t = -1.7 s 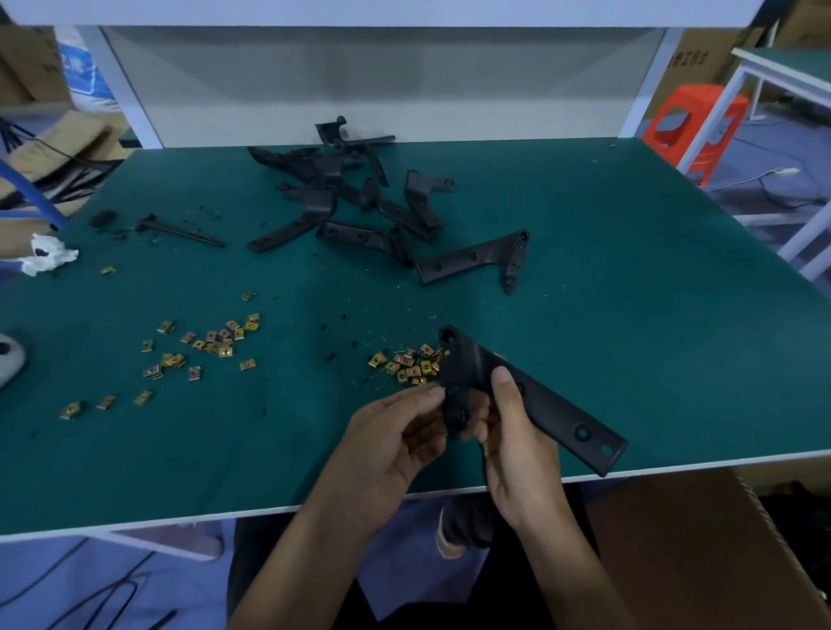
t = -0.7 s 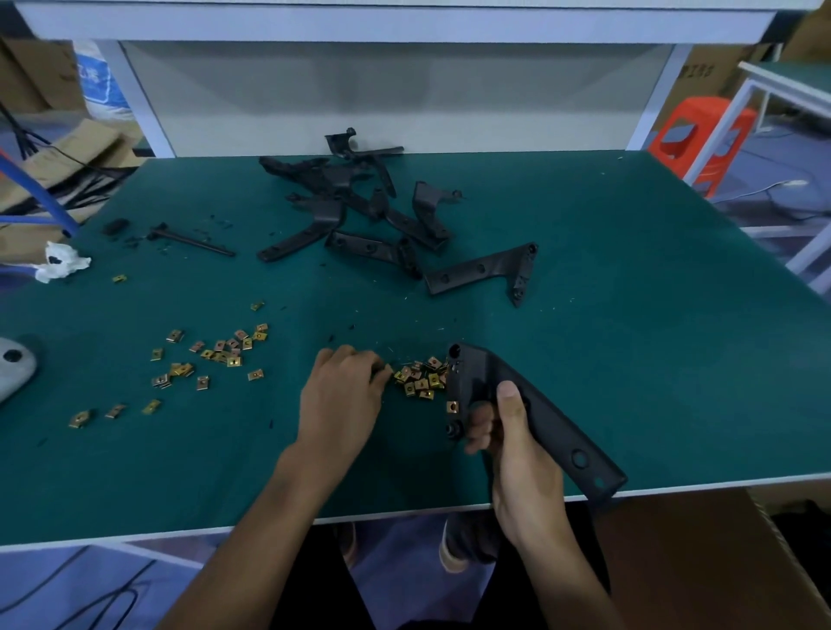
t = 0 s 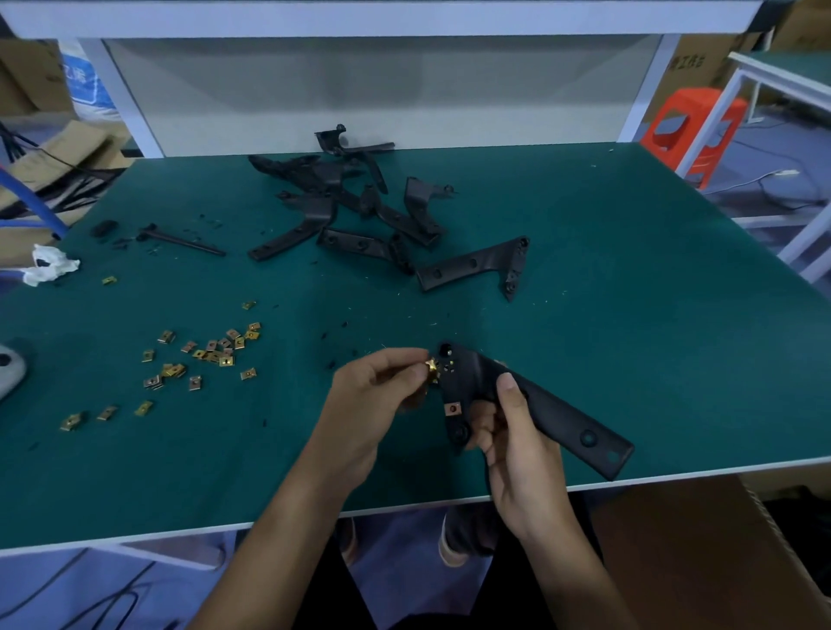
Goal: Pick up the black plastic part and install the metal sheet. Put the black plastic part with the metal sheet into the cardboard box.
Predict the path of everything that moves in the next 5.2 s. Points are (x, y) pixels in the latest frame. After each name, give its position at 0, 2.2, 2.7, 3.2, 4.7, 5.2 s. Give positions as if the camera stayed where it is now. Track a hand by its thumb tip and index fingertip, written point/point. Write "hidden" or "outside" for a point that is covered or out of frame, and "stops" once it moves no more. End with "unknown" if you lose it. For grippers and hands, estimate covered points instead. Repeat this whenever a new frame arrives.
black plastic bracket: (483, 261) (483, 261) (483, 261) (459, 245) (592, 395) (577, 392)
left hand: (423, 372)/(432, 360) (446, 413)/(458, 399) (464, 279)/(455, 250) (448, 272)/(430, 289) (453, 360)/(450, 362) (469, 381)/(483, 372)
right hand: (500, 380)/(478, 392) outside (501, 386)/(494, 371) (525, 379)/(508, 373) (554, 364)/(546, 352) (537, 377)/(517, 362)

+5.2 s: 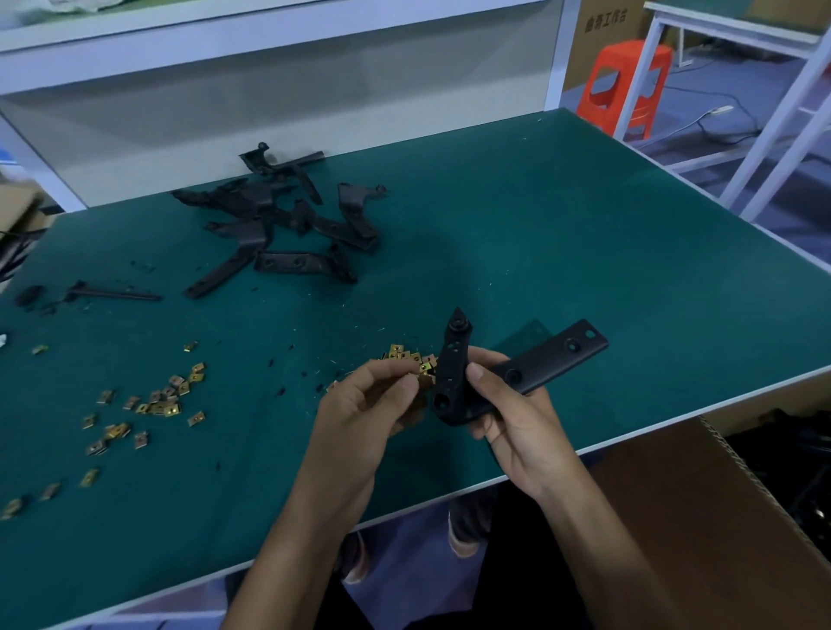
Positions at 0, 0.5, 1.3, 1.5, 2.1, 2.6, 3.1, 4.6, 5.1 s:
black plastic bracket: (513, 374) (508, 377) (504, 389) (510, 392) (512, 383) (511, 380) (506, 383) (499, 384) outside
small brass metal clip: (423, 378) (423, 379) (426, 386) (426, 387) (427, 376) (432, 387) (425, 399) (422, 406) outside
small brass metal clip: hidden hidden hidden hidden (392, 354) (413, 348) (428, 354) (436, 363) outside
left hand: (410, 384)/(420, 373) (418, 386)/(425, 381) (420, 391)/(435, 395) (433, 388)/(432, 380) (405, 350)/(409, 348) (412, 356)/(428, 335) (421, 353)/(435, 343) (427, 360)/(435, 343) (454, 380)/(483, 386)
right hand: (467, 369)/(454, 355) (453, 376)/(450, 363) (453, 382)/(462, 378) (460, 377)/(470, 377) (460, 367)/(469, 371) (456, 372)/(469, 373) (453, 381)/(462, 377) (444, 383)/(453, 383) outside/(825, 470)

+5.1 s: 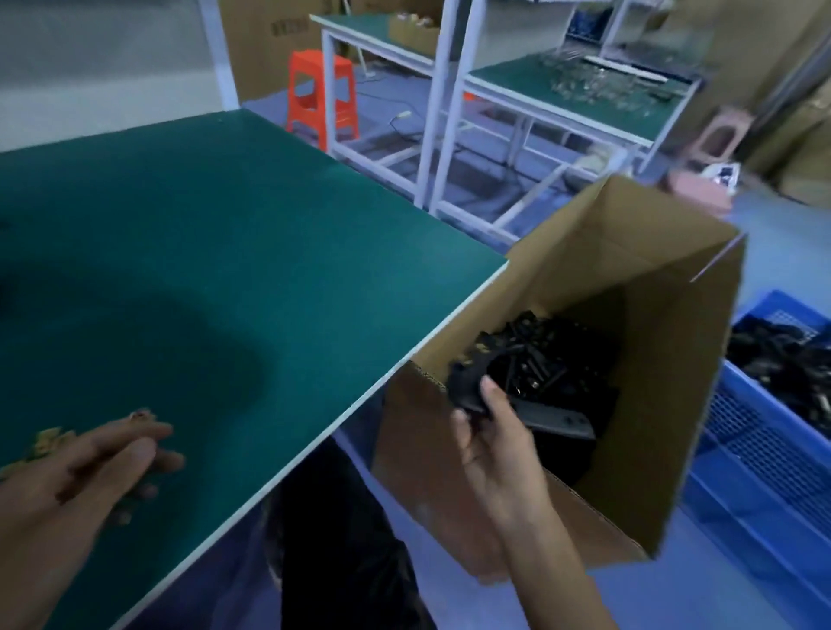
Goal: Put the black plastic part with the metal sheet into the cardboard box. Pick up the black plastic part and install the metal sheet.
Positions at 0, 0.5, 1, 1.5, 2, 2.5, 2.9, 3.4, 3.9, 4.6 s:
black plastic bracket: outside outside outside outside (32, 443) (192, 388) (142, 413) (119, 434) (92, 445) (120, 427)
small brass metal clip: hidden hidden hidden hidden hidden hidden (10, 454) (9, 477) (23, 478) (43, 479)
left hand: (133, 444)/(172, 435) outside outside outside (56, 448)/(55, 435) (112, 427)/(108, 414) (13, 461)/(21, 459) (5, 486)/(18, 459) (38, 475)/(51, 453) (40, 492)/(41, 476)
right hand: (472, 384)/(463, 377) (167, 433)/(167, 417) (114, 457)/(120, 454) (93, 447)/(120, 473) (57, 461)/(59, 449) (185, 405)/(199, 387) (129, 442)/(134, 393) (126, 447)/(103, 436) (95, 462)/(78, 460) (112, 441)/(100, 435)

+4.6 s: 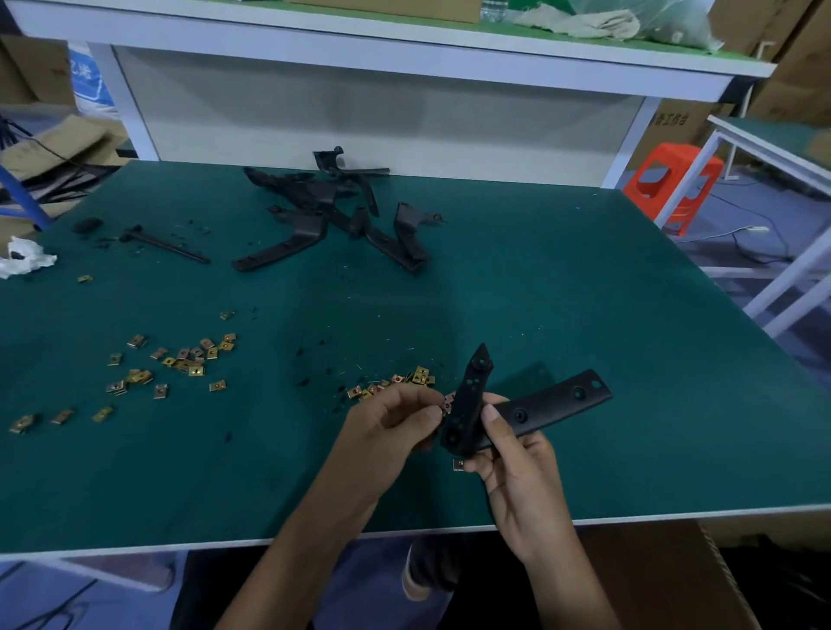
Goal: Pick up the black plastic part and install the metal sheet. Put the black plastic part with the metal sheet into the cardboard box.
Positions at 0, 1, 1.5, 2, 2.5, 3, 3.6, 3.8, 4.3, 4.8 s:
black plastic bracket: (519, 414) (502, 416) (495, 416) (508, 413) (537, 414) (524, 414) (520, 416) (519, 417) (501, 420) (588, 480)
small brass metal clip: (443, 408) (437, 443) (428, 439) (455, 434) (489, 418) (471, 432) (468, 439) (465, 440) (447, 457) (513, 492)
small brass metal clip: (460, 464) hidden hidden hidden hidden hidden (442, 387) (454, 394) (439, 411) (526, 446)
left hand: (435, 414)/(445, 406) (438, 448)/(434, 410) (432, 463)/(425, 420) (453, 429)/(458, 403) (472, 452)/(473, 445) (448, 395)/(442, 406) (437, 394)/(444, 381) (445, 394)/(457, 386) (439, 409)/(441, 374) (463, 429)/(477, 413)
right hand: (482, 411)/(468, 399) (471, 418)/(462, 411) (459, 418)/(453, 420) (471, 412)/(462, 409) (501, 411)/(495, 404) (487, 417)/(478, 406) (484, 420)/(475, 408) (482, 421)/(472, 411) (462, 426)/(453, 422) (549, 473)/(529, 456)

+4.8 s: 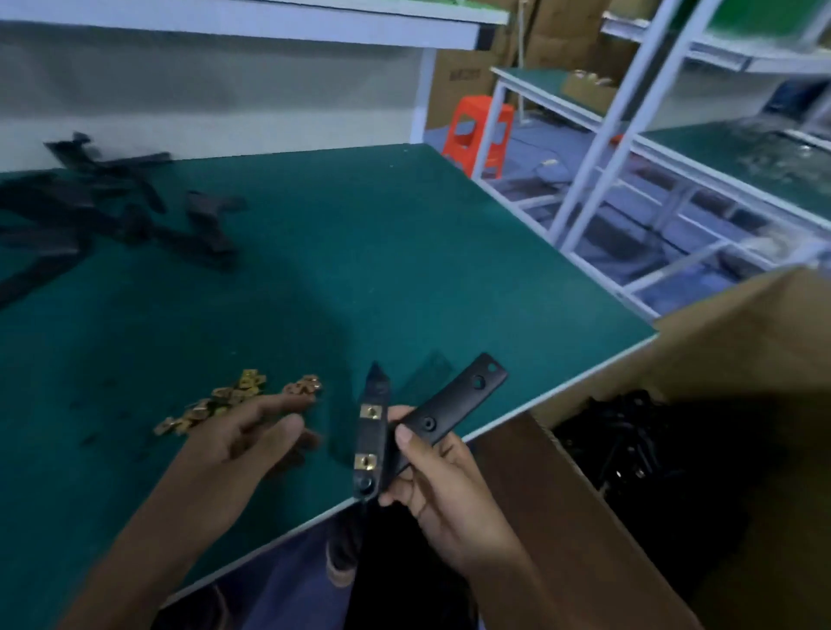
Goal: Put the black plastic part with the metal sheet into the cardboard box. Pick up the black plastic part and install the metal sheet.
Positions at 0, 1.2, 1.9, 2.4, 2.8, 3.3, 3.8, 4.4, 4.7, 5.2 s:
black plastic bracket: (208, 218) (208, 218) (299, 284) (396, 384) (386, 392) (358, 417) (354, 422) (347, 424) (338, 434) (348, 428)
black plastic bracket: (175, 240) (175, 240) (163, 284) (180, 293) stops
small brass metal clip: hidden hidden hidden hidden hidden hidden hidden hidden (219, 523) (228, 504)

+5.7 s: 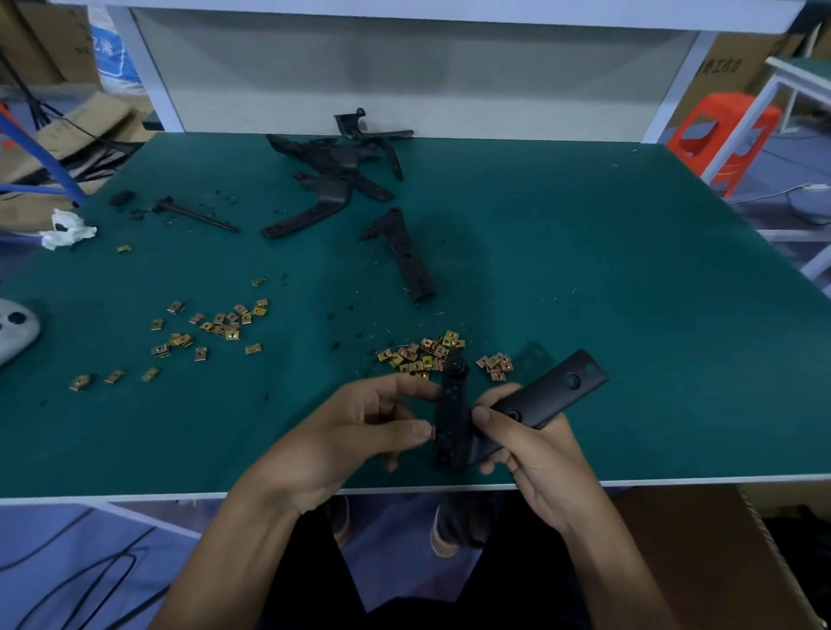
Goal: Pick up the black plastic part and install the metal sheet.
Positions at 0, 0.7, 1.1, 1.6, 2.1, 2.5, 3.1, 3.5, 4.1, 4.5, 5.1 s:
black plastic bracket: (513, 413) (523, 407) (528, 408) (527, 410) (527, 410) (518, 410) (560, 405) (550, 402) (533, 409) (528, 409) (520, 412)
small brass metal clip: (432, 431) (447, 410) (444, 405) (440, 417) (438, 418) (448, 429) (505, 407) (492, 401) (469, 423) (458, 429) (442, 423)
small brass metal clip: hidden hidden hidden hidden hidden hidden hidden (452, 355) (460, 369) (457, 370) (445, 371)
left hand: (429, 433)/(440, 400) (447, 421)/(447, 413) (436, 407)/(444, 399) (433, 410)/(430, 386) (433, 410)/(431, 382) (443, 422)/(439, 387) (487, 356)/(481, 355) (447, 356)/(450, 352) (459, 371)/(467, 359) (459, 377)/(460, 368) (445, 378)/(452, 371)
right hand: (468, 419)/(477, 415) (480, 401)/(489, 403) (490, 400)/(492, 401) (489, 403)/(495, 401) (486, 403)/(495, 405) (475, 411)/(483, 409) (523, 395)/(527, 394) (515, 394)/(520, 393) (492, 405)/(497, 406) (483, 408)/(492, 409) (477, 406)/(486, 408)

